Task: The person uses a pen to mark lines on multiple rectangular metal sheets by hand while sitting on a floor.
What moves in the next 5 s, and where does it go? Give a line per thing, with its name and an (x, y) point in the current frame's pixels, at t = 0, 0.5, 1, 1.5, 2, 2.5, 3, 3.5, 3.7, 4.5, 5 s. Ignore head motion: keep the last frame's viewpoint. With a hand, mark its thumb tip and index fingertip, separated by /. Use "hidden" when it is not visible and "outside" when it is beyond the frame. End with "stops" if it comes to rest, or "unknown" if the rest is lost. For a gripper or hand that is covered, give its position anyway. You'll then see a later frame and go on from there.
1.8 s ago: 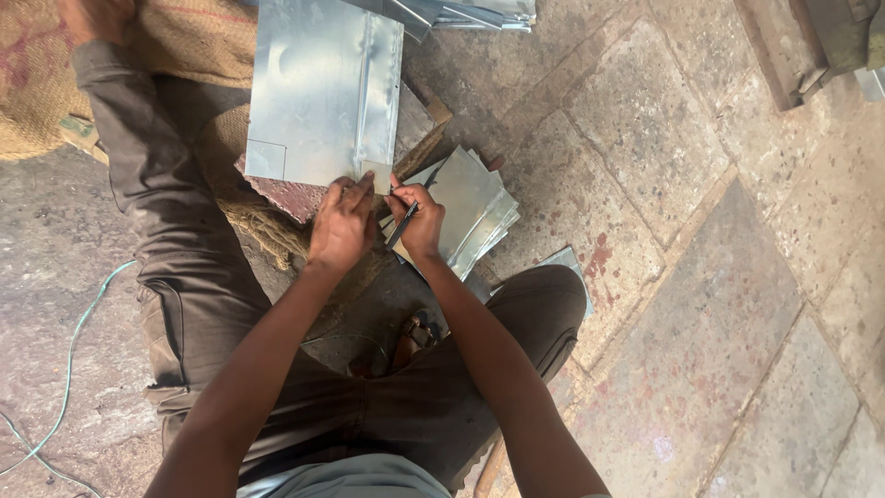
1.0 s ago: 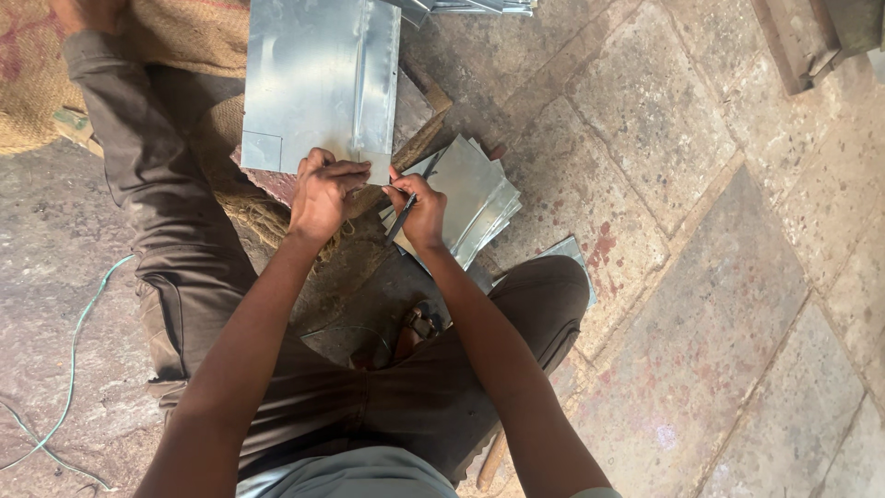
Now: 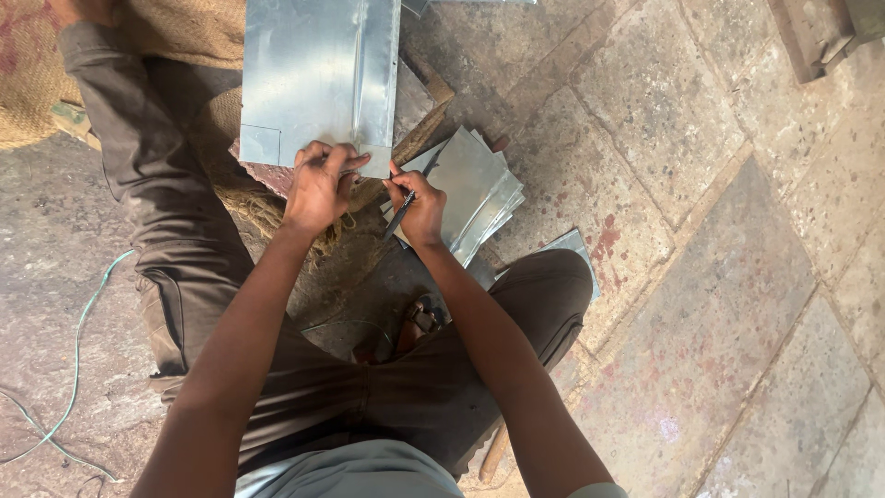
black pen: (400, 213) (401, 214) (463, 125) (416, 117) (412, 121) (453, 107) (370, 108) (364, 113) (367, 107) (378, 108) (369, 108)
left hand: (347, 175)/(355, 154) (348, 200)/(372, 169) (366, 207)/(378, 178) (364, 211)/(376, 173) (368, 210)/(375, 173) (364, 214)/(379, 169) (379, 213)/(379, 180) stops
right hand: (387, 180)/(396, 179) (390, 181)/(396, 182) (443, 111)/(428, 109) (385, 129)/(384, 128) (384, 136)/(380, 132) (413, 138)/(410, 133) (366, 152)/(360, 149) (367, 157)/(360, 154) (366, 152)/(362, 148) stops

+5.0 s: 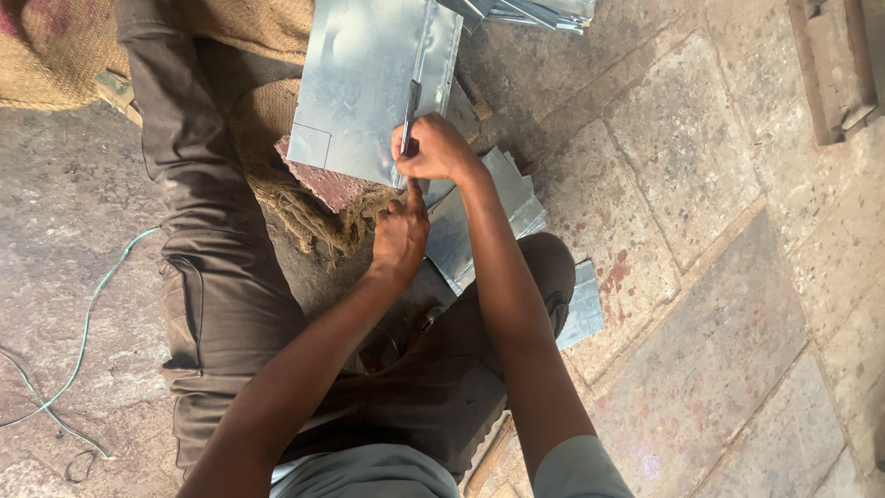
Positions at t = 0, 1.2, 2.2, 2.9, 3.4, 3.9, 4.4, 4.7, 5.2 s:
black pen: (408, 122) (404, 117) (451, 138) (499, 138) (430, 189) (503, 153) (371, 97) (426, 147) (355, 186)
small square metal template: (416, 184) (415, 181) (412, 173) (411, 175) (336, 170) (240, 164) (217, 171) (255, 157) (318, 156)
rectangular metal sheet with a ridge: (375, 87) (375, 87) (375, 87) (375, 87) (375, 87) (386, 84) (383, 73) (389, 119) (395, 114)
left hand: (402, 227)/(410, 188) (398, 227)/(411, 186) (397, 223)/(407, 184) (397, 217)/(410, 186) (300, 214)/(297, 212) (232, 171)/(225, 181) (210, 173)/(208, 178) (242, 164)/(241, 162) (311, 150)/(293, 137)
right hand: (403, 164)/(399, 159) (400, 156)/(399, 150) (422, 152)/(420, 144) (466, 148)/(464, 138) (400, 187)/(420, 181) (484, 129)/(507, 142) (348, 76)/(393, 80) (391, 152)/(410, 120) (332, 190)/(349, 161)

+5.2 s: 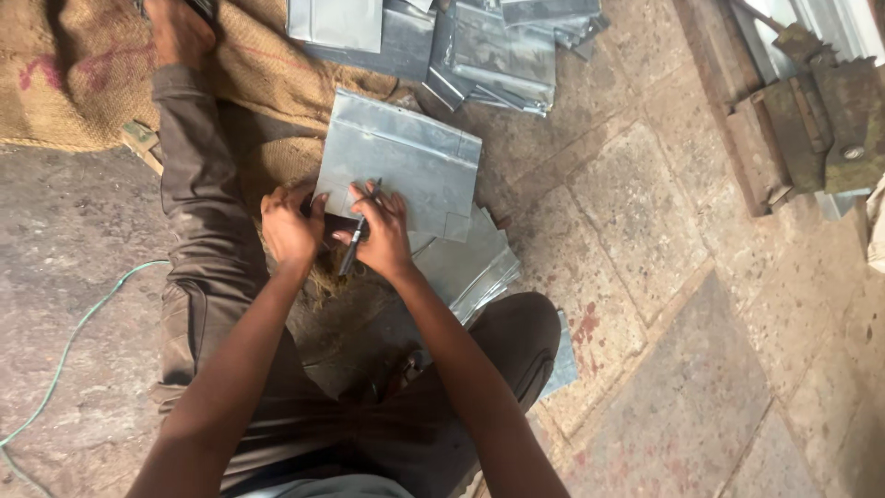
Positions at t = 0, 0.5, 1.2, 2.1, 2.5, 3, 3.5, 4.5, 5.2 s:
black pen: (361, 227) (364, 226) (367, 224) (366, 229) (370, 218) (381, 171) (371, 168) (400, 190) (389, 209)
left hand: (324, 197)/(310, 187) (326, 218)/(319, 199) (324, 217)/(318, 200) (327, 221)/(320, 188) (340, 244)/(343, 207) (340, 244)/(344, 216) (340, 244)/(342, 212) (348, 248)/(341, 213) (336, 243)/(340, 213)
right hand: (340, 231)/(357, 205) (345, 221)/(353, 203) (344, 219)/(365, 216) (347, 220)/(361, 214) (356, 217)/(357, 195) (349, 178)/(346, 173) (341, 181)/(335, 173) (378, 184)/(373, 178) (368, 198)/(366, 186)

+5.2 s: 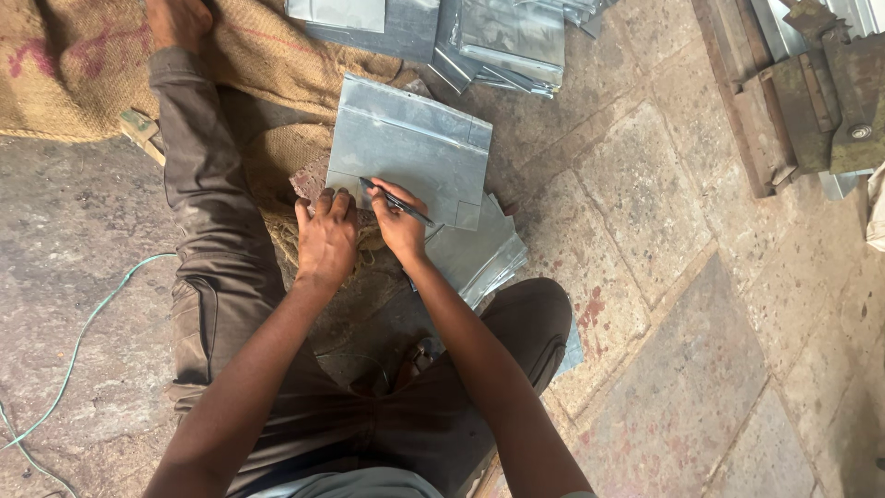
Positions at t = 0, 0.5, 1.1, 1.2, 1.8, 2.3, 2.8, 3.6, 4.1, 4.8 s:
black pen: (397, 202) (413, 229) (396, 205) (395, 204) (391, 223) (413, 250) (527, 209) (465, 119) (393, 228) (396, 228)
small square metal template: (343, 187) (343, 189) (341, 187) (341, 187) (338, 182) (335, 205) (262, 173) (338, 205) (362, 205) (361, 204)
rectangular metal sheet with a ridge: (409, 152) (409, 152) (409, 152) (409, 152) (409, 152) (411, 157) (446, 154) (407, 145) stops
left hand: (342, 237)/(346, 206) (344, 231)/(346, 206) (343, 226)/(346, 212) (343, 224)/(347, 210) (337, 224)/(341, 210) (336, 185)/(315, 179) (244, 167)/(247, 175) (328, 210)/(322, 202) (354, 215)/(342, 198) (349, 222)/(343, 201)
right hand: (375, 190)/(373, 178) (379, 220)/(375, 218) (377, 196)/(375, 184) (376, 196)/(375, 183) (368, 216)/(370, 212) (414, 229)/(424, 219) (507, 192)/(518, 193) (459, 107)/(472, 111) (369, 230)/(375, 190) (369, 226)/(376, 189)

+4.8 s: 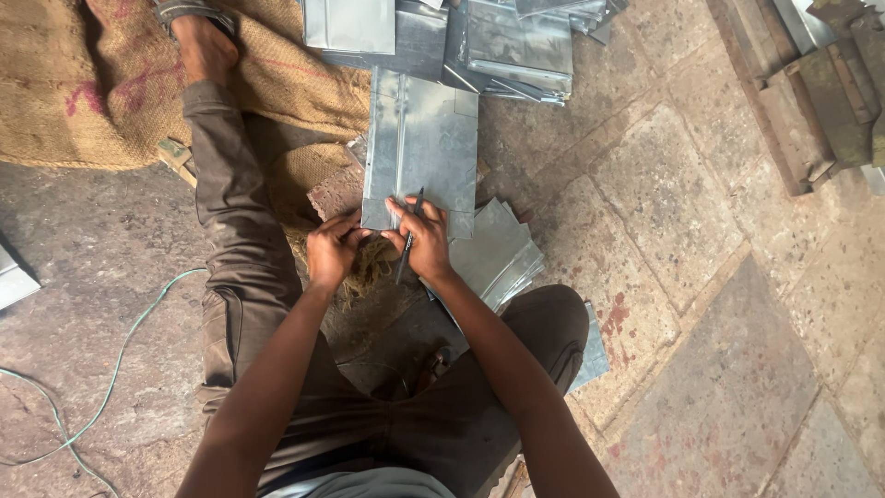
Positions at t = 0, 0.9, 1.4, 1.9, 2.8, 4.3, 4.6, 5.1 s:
black pen: (409, 237) (409, 237) (411, 237) (412, 233) (424, 176) (433, 224) (426, 222) (421, 239)
right hand: (383, 235)/(389, 199) (385, 231)/(390, 200) (386, 232)/(391, 201) (386, 231)/(391, 199) (399, 175)/(391, 175) (411, 212)/(408, 203) (408, 214)/(404, 203) (403, 230)/(398, 218)

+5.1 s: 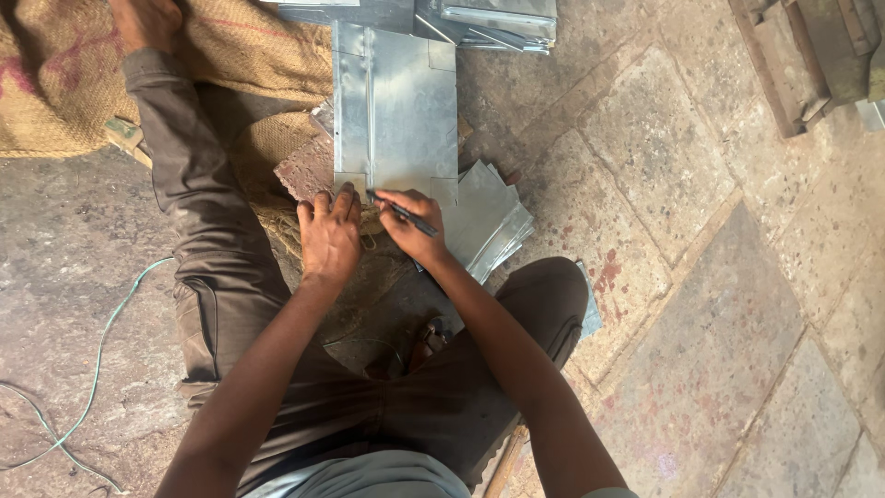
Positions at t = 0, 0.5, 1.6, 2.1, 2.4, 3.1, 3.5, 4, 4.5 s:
black pen: (404, 214) (464, 189) (608, 387) (578, 385) (632, 389) (519, 296) (433, 226) (437, 220) (388, 207)
small square metal template: (350, 187) (331, 192) (409, 253) hidden hidden hidden hidden hidden hidden
rectangular metal sheet with a ridge: (396, 113) (394, 114) (624, 307) (618, 281) stops
rectangular metal sheet with a ridge: (474, 219) (474, 219) (474, 219) (474, 219) (476, 232) (516, 166) (395, 138) (390, 127) (392, 128)
left hand: (345, 229)/(351, 193) (318, 211)/(325, 198) (401, 241)/(404, 236) (418, 258)/(384, 231) (406, 251)/(384, 243) (417, 198)/(419, 193) (341, 183)/(340, 181) (394, 214)/(394, 139) (347, 225)/(321, 181)
right hand: (384, 206)/(378, 194) (453, 165)/(464, 164) (595, 356)/(598, 364) (585, 368)/(588, 378) (634, 363)/(633, 375) (638, 234)/(644, 225) (413, 223)/(429, 197) (414, 205)/(432, 182) (366, 221)/(376, 191)

